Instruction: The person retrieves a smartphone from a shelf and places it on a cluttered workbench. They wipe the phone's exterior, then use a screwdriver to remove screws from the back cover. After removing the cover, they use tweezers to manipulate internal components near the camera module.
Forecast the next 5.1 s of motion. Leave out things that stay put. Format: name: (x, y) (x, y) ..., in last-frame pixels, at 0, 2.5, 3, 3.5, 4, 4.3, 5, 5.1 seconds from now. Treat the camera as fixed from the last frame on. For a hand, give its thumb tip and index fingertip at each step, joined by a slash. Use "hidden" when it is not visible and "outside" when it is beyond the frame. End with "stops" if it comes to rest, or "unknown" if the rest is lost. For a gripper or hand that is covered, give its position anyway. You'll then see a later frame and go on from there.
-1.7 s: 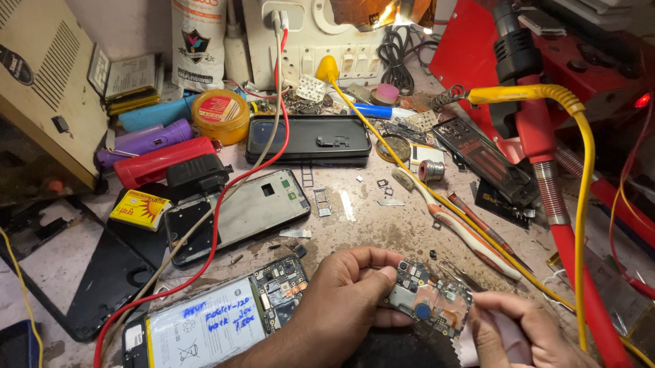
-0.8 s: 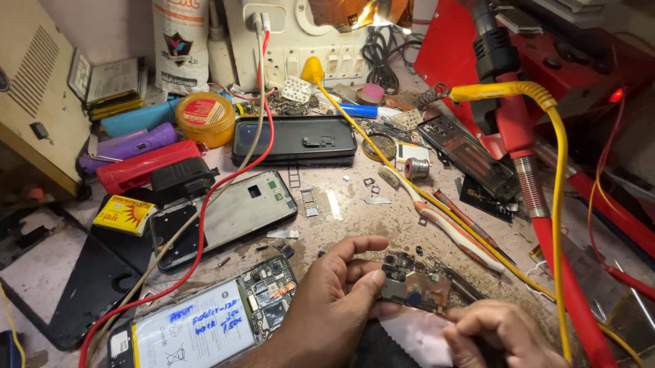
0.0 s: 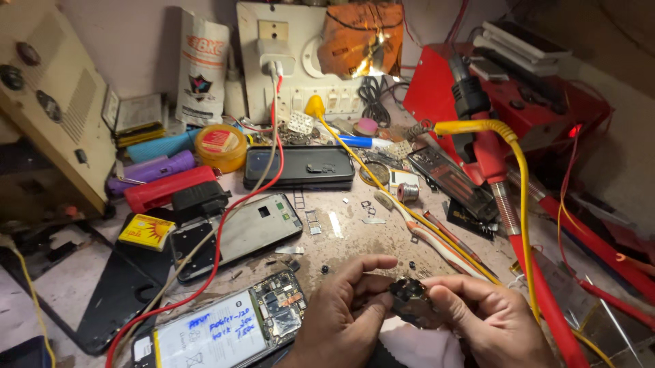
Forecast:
small phone circuit board: (414, 302) hidden hidden outside hidden outside hidden hidden
right hand: (437, 295)/(425, 285) (547, 105)/(549, 74) (589, 34)/(597, 17) outside unknown

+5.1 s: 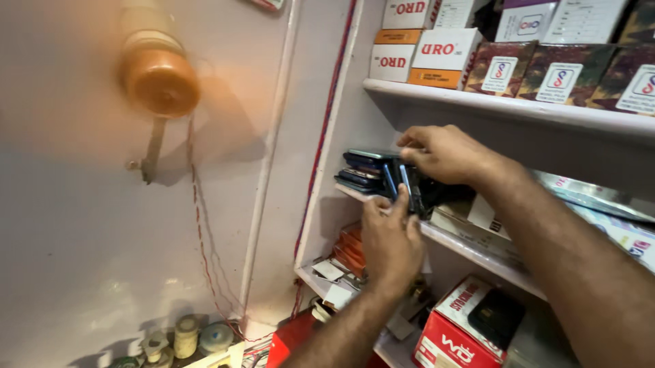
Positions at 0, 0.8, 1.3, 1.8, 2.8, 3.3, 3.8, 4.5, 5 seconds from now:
smartphone with black screen: (368, 155) (368, 155) (368, 155) (358, 151) outside outside outside outside outside
left hand: (415, 220)/(403, 191) (381, 232)/(367, 196) (354, 224)/(346, 191) (370, 223)/(358, 173) outside outside outside outside outside
right hand: (405, 166)/(398, 148) (397, 177)/(382, 152) (385, 177)/(392, 164) (366, 160)/(367, 145) outside unknown

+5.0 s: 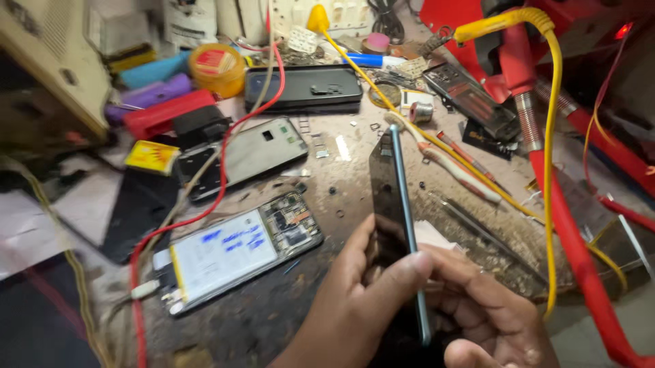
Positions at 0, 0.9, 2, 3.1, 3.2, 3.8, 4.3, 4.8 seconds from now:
pink cleaning cloth: (435, 238) (435, 238) (435, 238) (437, 185) (438, 184) (461, 197) stops
smartphone with black screen: (399, 235) (366, 273) (310, 212) (303, 184) (320, 193) (333, 185) (439, 177) (380, 183)
teal phone back cover: (409, 235) (370, 273) (312, 209) (306, 184) (328, 193) hidden hidden hidden
left hand: (408, 263)/(413, 239) (341, 272)/(371, 250) (387, 248)/(330, 196) (282, 159)/(311, 186) (304, 164)/(328, 194) (319, 165)/(326, 166) (396, 213)/(328, 147) (396, 154)/(349, 127)
right hand: (456, 342)/(426, 263) (403, 264)/(404, 245) (380, 251)/(392, 225) (464, 198)/(443, 178) (454, 196)/(441, 178) (425, 222)/(429, 200) (475, 205)/(496, 176) (412, 259)/(418, 225)

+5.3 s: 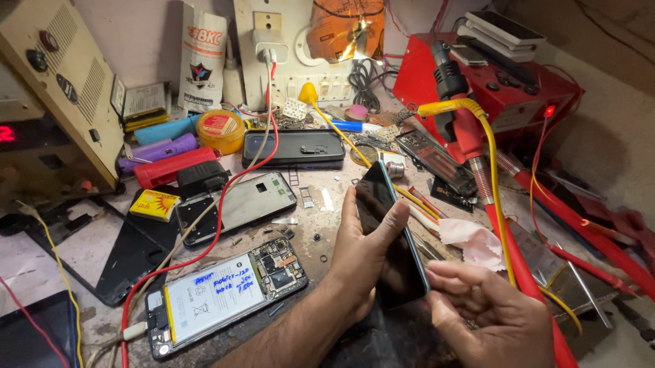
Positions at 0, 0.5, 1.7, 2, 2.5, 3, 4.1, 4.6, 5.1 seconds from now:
smartphone with black screen: (391, 235) (392, 235) (414, 240) (415, 240) (426, 239) (445, 251) (387, 221) (409, 218) (411, 221)
left hand: (402, 204)/(381, 179) (382, 197)/(359, 180) (463, 244)/(420, 184) (460, 255)/(415, 184) (466, 272)/(410, 186) (476, 315)/(407, 175) (417, 204)/(403, 225) (445, 243)/(433, 223) (450, 244)/(435, 220)
right hand: (437, 302)/(440, 269) (425, 308)/(428, 291) (468, 177)/(453, 171) (469, 188)/(448, 176) (469, 194)/(448, 180) (468, 197)/(449, 191) (415, 294)/(423, 232) (443, 293)/(459, 263) (427, 302)/(465, 266)

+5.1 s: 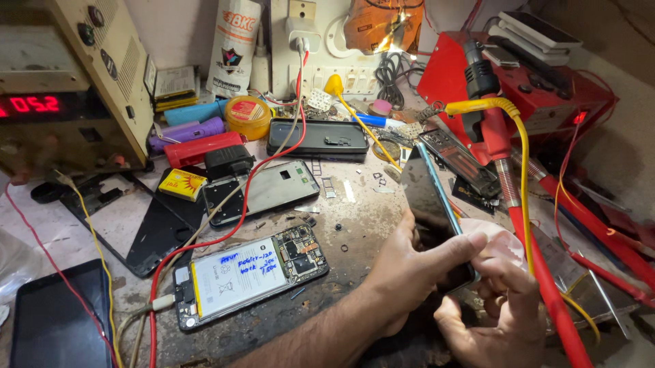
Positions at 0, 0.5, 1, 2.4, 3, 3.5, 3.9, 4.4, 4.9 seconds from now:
smartphone with black screen: (435, 215) (483, 209) (499, 249) (430, 221) (472, 222) (445, 244) (439, 208) (431, 222) (436, 235)
left hand: (479, 238)/(461, 215) (493, 253)/(438, 162) (498, 330)/(479, 186) (460, 186)/(448, 142) (496, 276)/(454, 141) (487, 317)/(533, 231) (445, 206)/(429, 187) (439, 228)/(425, 187) (457, 256)/(425, 185)
right hand: (443, 297)/(487, 263) (491, 298)/(543, 238) (571, 298)/(586, 212) (436, 264)/(481, 180) (535, 217)/(493, 184) (525, 242)/(487, 196) (438, 287)/(453, 227) (449, 290)/(445, 243) (464, 163)/(460, 160)

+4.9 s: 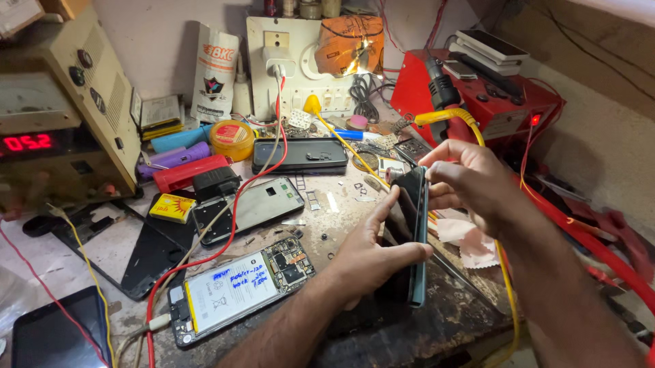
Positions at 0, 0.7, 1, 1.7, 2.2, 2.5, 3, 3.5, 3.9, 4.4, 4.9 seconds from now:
smartphone with black screen: (409, 235) (396, 213) (402, 240) (404, 241) (411, 243) (418, 239) (464, 241) (426, 278) (357, 268) (362, 276) (351, 293)
teal phone back cover: hidden hidden hidden hidden (375, 249) (377, 244) (399, 223) (419, 194) (421, 204) stops
left hand: (426, 252)/(397, 191) (422, 252)/(349, 184) (380, 209)/(377, 193) (364, 190)/(369, 196) (363, 196)/(359, 204) (359, 200)/(354, 200) (373, 194)/(357, 178) (389, 173)/(369, 171) (330, 217)/(327, 221) (336, 275)/(321, 250) (346, 258)/(350, 232)
right hand: (429, 169)/(426, 166) (414, 194)/(419, 218) (407, 200)/(398, 206) (407, 199)/(395, 204) (409, 199)/(396, 201) (426, 196)/(411, 202) (477, 196)/(460, 197) (407, 246)/(412, 235) (356, 280)/(370, 260) (347, 298)/(366, 242) (395, 292)/(402, 254)

